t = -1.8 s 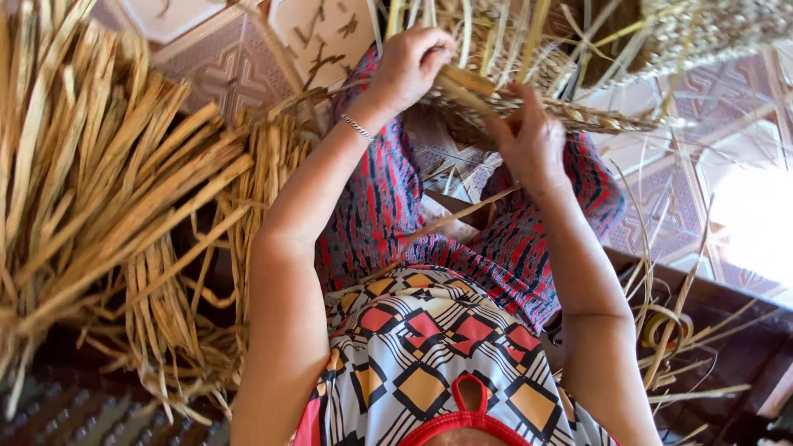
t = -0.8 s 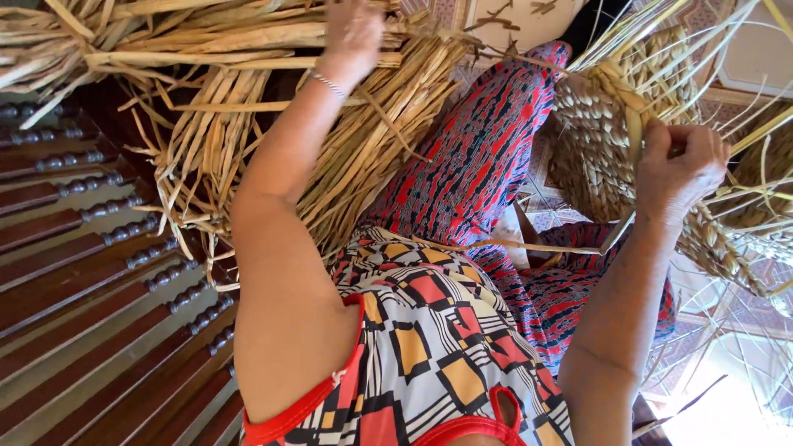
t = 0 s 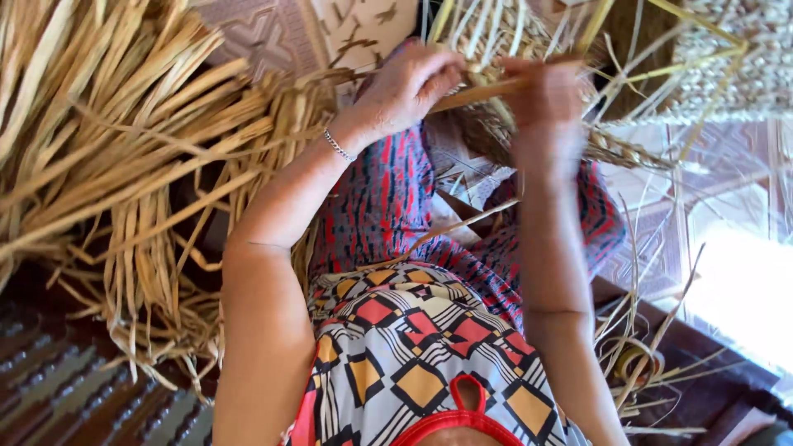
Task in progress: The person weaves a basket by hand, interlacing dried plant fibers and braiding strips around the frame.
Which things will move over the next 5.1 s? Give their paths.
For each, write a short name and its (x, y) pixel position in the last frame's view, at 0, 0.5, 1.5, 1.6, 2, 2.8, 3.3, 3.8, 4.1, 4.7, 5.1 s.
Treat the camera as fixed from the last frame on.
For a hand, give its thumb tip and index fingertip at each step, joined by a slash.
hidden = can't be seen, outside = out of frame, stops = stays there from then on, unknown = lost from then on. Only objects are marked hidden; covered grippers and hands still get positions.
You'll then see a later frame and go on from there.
partly woven basket on a yellow frame: (527, 81) (564, 88) (571, 81) (573, 83) (565, 86) (574, 86) (572, 84) (562, 89) (566, 88) (569, 89) (562, 91)
thick dried fiber strip with a pale end: (489, 90) (527, 110) (592, 145) (596, 148) (601, 139) (564, 145) (540, 138) (553, 156) (549, 149) (629, 118) (587, 128)
long dried fiber strip with a thin brown tail: (520, 186) (538, 169) (545, 187) (545, 191) (561, 179) (570, 174) (572, 182) (611, 144) (632, 143) (643, 155) (571, 165)
left hand: (456, 75)/(457, 67) (491, 54)/(486, 46) (496, 45)/(507, 0) (494, 51)/(508, 17) (506, 64)/(519, 60) (520, 73)/(519, 67) (522, 62)/(518, 53) (515, 54)/(518, 62) (536, 77)/(528, 83) (522, 90)/(527, 88) (534, 124)/(518, 96)

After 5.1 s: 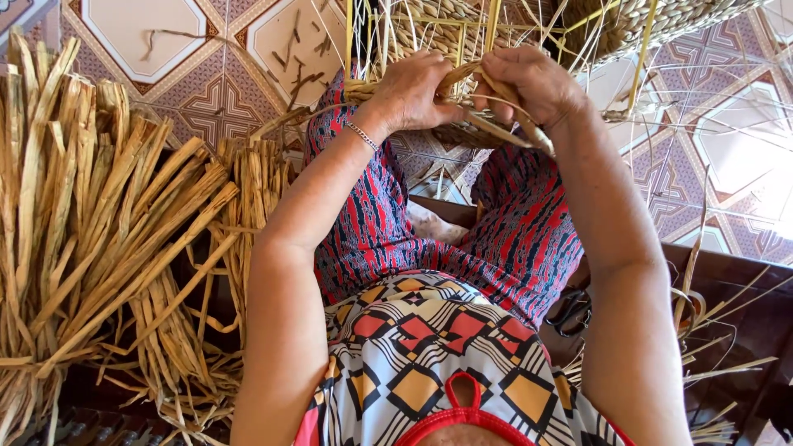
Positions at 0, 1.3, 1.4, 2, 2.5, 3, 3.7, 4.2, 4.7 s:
thick dried fiber strip with a pale end: (511, 99) (554, 124) (555, 126) (504, 145) (532, 122) (557, 70) (517, 117) (508, 119) (533, 123)
long dried fiber strip with a thin brown tail: (514, 136) hidden hidden hidden hidden hidden (551, 80) hidden hidden
left hand: (463, 110)/(438, 89) (456, 80)/(447, 80) (450, 88)/(442, 89) (450, 57)/(434, 60) (442, 49)/(446, 56) (458, 100)/(463, 81) (462, 78)/(462, 68) (454, 77)/(445, 79) (464, 64)/(460, 67)
right hand: (487, 59)/(479, 80) (460, 75)/(487, 74) (452, 78)/(488, 77) (461, 92)/(473, 106) (477, 100)/(487, 97) (489, 60)/(507, 63) (491, 63)/(504, 66) (476, 73)/(511, 67) (483, 85)/(511, 97)

